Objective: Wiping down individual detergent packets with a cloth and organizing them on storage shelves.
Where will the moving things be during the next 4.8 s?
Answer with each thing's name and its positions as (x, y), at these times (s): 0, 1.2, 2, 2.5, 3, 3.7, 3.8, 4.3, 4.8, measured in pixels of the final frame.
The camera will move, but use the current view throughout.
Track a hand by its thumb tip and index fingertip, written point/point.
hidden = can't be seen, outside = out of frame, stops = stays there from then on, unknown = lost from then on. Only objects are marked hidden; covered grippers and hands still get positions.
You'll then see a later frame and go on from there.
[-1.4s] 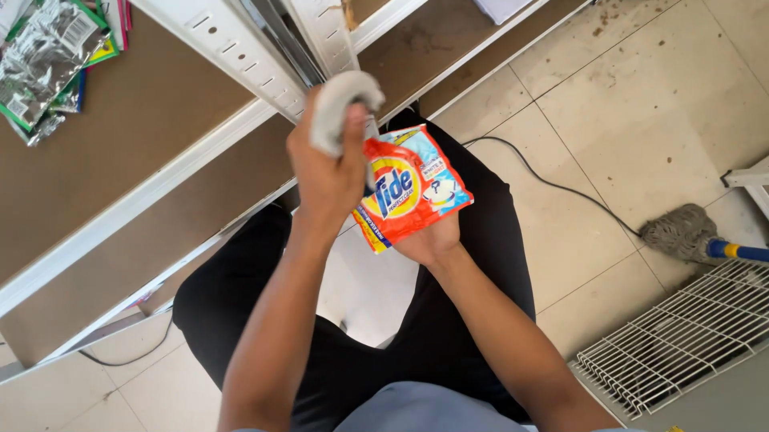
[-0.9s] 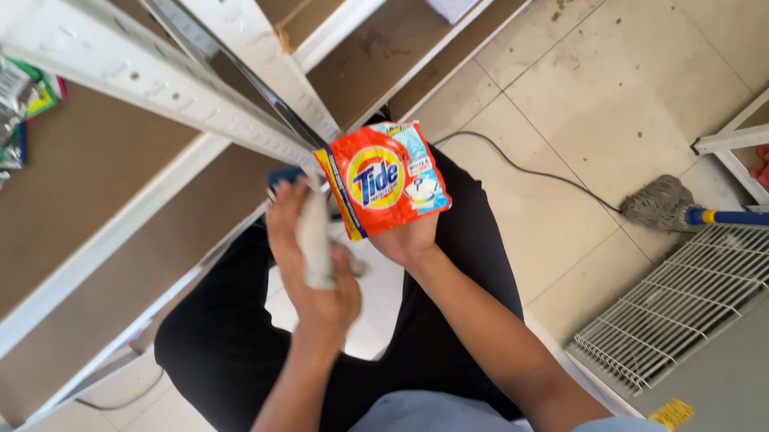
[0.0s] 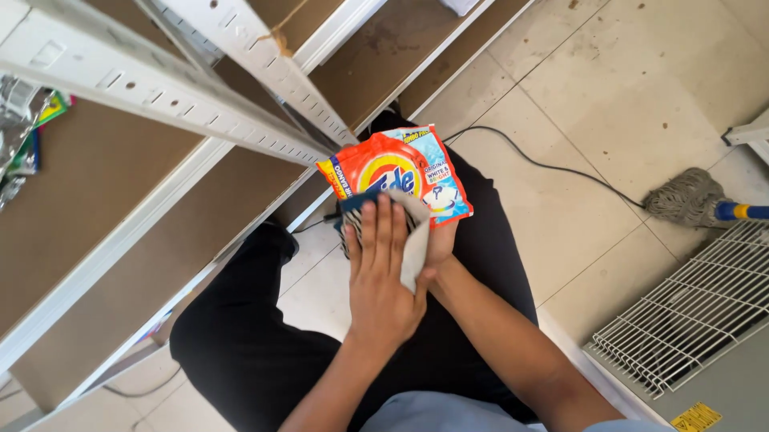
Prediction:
orange Tide detergent packet: (396, 178) (397, 178) (353, 178) (344, 174) (368, 255) (380, 219) (370, 209) (380, 191) (385, 175)
grey and blue striped cloth: (389, 228) (376, 227) (373, 236) (378, 227) (328, 204) (314, 250) (303, 252) (292, 202) (348, 212)
left hand: (430, 261)/(391, 206) (406, 256)/(396, 204) (423, 277)/(426, 222) (435, 269)/(439, 214) (350, 194)/(334, 174) (346, 255)/(332, 247) (355, 280)/(336, 268) (316, 210)/(289, 183) (388, 222)/(345, 188)
right hand: (446, 193)/(395, 184) (447, 185)/(398, 172) (394, 211)/(363, 203) (427, 213)/(375, 208) (368, 222)/(335, 226) (368, 211)/(338, 213) (385, 198)/(352, 200) (413, 173)/(362, 159) (403, 183)/(360, 169)

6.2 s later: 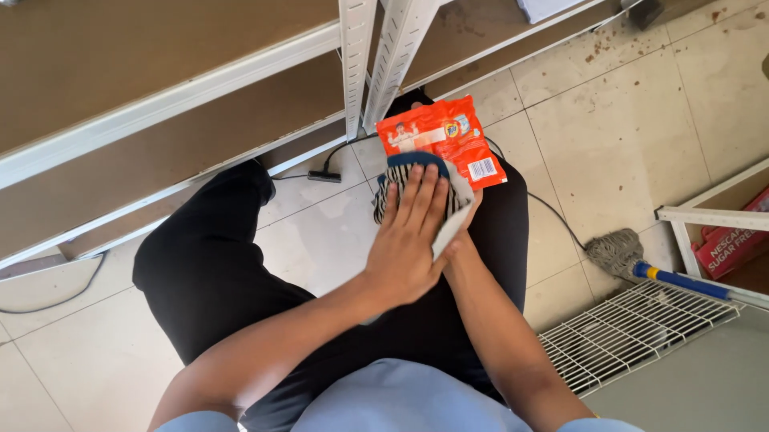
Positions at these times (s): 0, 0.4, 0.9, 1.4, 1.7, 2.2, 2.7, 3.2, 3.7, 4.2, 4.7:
orange Tide detergent packet: (440, 142) (423, 161) (416, 156) (417, 178) (412, 119) (409, 105) (414, 114) (416, 185) (390, 129) (397, 185) (387, 187)
grey and blue striped cloth: (421, 194) (369, 113) (344, 131) (390, 130) (410, 172) (409, 158) (411, 165) (397, 120) (410, 177) (370, 126) (338, 102)
left hand: (456, 239)/(438, 179) (371, 121)/(367, 103) (372, 131)/(364, 116) (400, 162)/(385, 109) (434, 226)/(447, 165) (426, 211)/(448, 177) (426, 221)/(456, 190) (421, 167)/(417, 113) (441, 212)/(435, 156) (385, 116)/(377, 108) (353, 83)/(352, 95)
right hand: (470, 163)/(429, 131) (462, 162)/(407, 131) (474, 153)/(422, 126) (471, 156)/(405, 139) (485, 154)/(425, 143) (490, 158)/(412, 142) (499, 156)/(420, 136) (457, 166)/(403, 140) (466, 172)/(412, 150) (425, 184)/(390, 146) (409, 168)/(371, 160)

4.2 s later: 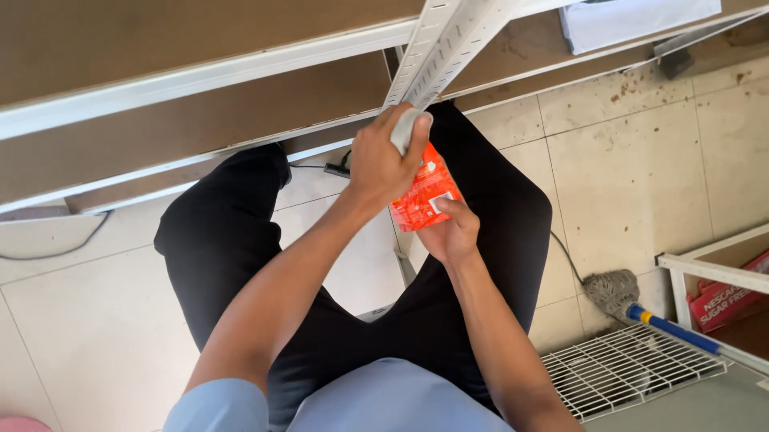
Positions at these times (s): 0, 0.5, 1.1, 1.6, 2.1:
orange Tide detergent packet: (424, 190) (410, 191) (447, 166) (400, 158) (409, 152)
grey and blue striped cloth: (408, 128) (383, 100) (395, 133) (400, 234) (371, 209)
left hand: (427, 121)/(418, 112) (404, 84)/(396, 96) (419, 146)/(402, 101) (378, 140)/(419, 136) (381, 154)/(397, 133)
right hand: (455, 193)/(422, 151) (436, 175)/(398, 162) (472, 161)/(430, 136) (409, 161)/(419, 120) (433, 153)/(457, 104)

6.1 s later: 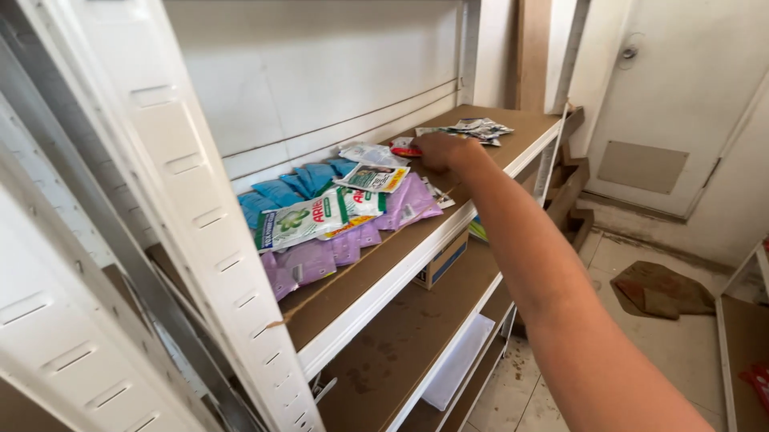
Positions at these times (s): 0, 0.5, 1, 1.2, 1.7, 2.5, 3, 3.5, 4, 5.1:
red and white Surf detergent packet: (406, 151) (434, 120) (529, 312) outside outside outside outside outside outside outside
right hand: (419, 163)/(409, 147) (450, 113)/(449, 109) (545, 290)/(519, 280) outside outside outside outside outside outside outside

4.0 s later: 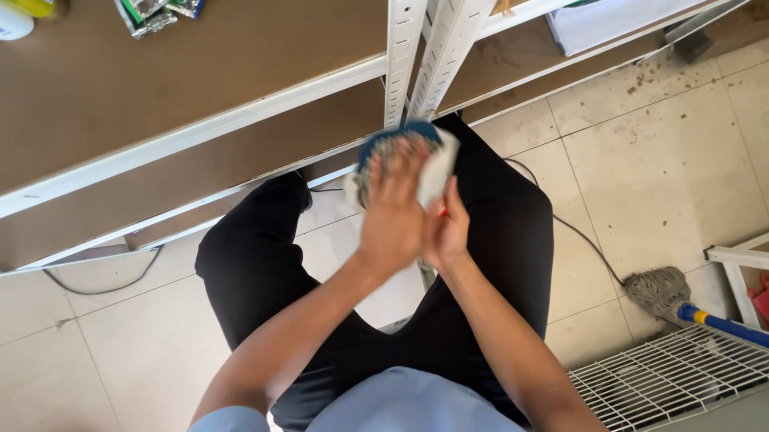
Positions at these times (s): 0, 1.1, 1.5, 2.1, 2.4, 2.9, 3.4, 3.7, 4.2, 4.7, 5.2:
grey and blue striped cloth: (402, 164) (424, 162) (441, 185) (374, 139) (369, 136) (369, 157) (394, 158) (415, 147) (435, 176) (391, 181) (397, 202)
red and white Surf detergent packet: (443, 212) (451, 202) (418, 142) (409, 197) (405, 198) (392, 199) (432, 167) (435, 198) (447, 143) (465, 163) (445, 160)
left hand: (444, 201)/(427, 157) (440, 207)/(434, 180) (454, 240)/(471, 197) (391, 133)/(389, 149) (396, 134)/(381, 136) (389, 139)/(385, 158) (414, 183)/(393, 138) (446, 197)/(428, 143) (456, 218)/(448, 168) (402, 172)/(407, 155) (428, 187)/(424, 168)
right hand: (455, 182)/(429, 171) (485, 181)/(434, 155) (505, 184)/(454, 169) (429, 194)/(404, 170) (425, 189)/(405, 165) (380, 223)/(391, 161) (442, 193)/(418, 160) (460, 178)/(415, 165) (482, 172)/(416, 157) (483, 171)/(461, 151) (499, 163)/(437, 146)

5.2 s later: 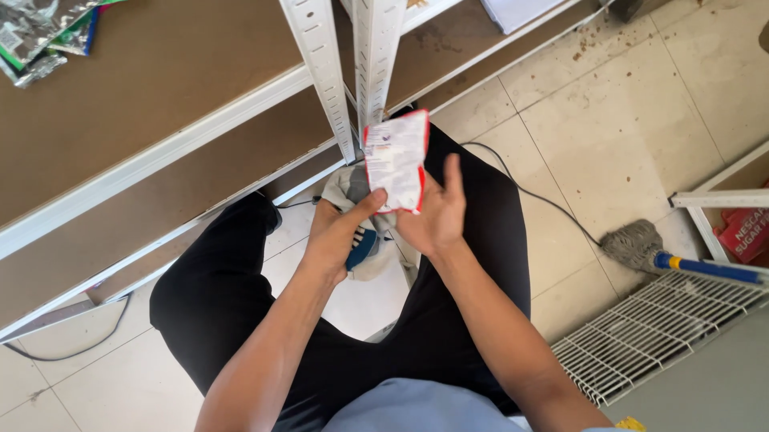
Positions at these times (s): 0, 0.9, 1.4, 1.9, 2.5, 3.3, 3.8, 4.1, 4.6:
grey and blue striped cloth: (356, 214) (383, 173) (403, 192) (397, 184) (390, 171) (416, 211) (362, 150) (336, 144) (329, 173)
red and white Surf detergent packet: (396, 162) (388, 148) (384, 142) (389, 136) (427, 175) (430, 154) (393, 208) (387, 194) (381, 208)
left hand: (383, 194)/(377, 174) (414, 212)/(389, 161) (421, 234)/(418, 189) (419, 223)/(418, 176) (427, 227)/(419, 172) (427, 254)/(443, 210) (370, 153)/(358, 136) (326, 143)/(345, 141) (336, 141)/(345, 161)
right hand: (451, 156)/(387, 149) (431, 174)/(386, 157) (445, 172)/(393, 162) (427, 182)/(389, 164) (454, 173)/(401, 159) (494, 164)/(419, 137) (402, 217)/(370, 183) (409, 211)/(374, 164) (376, 199)/(375, 198)

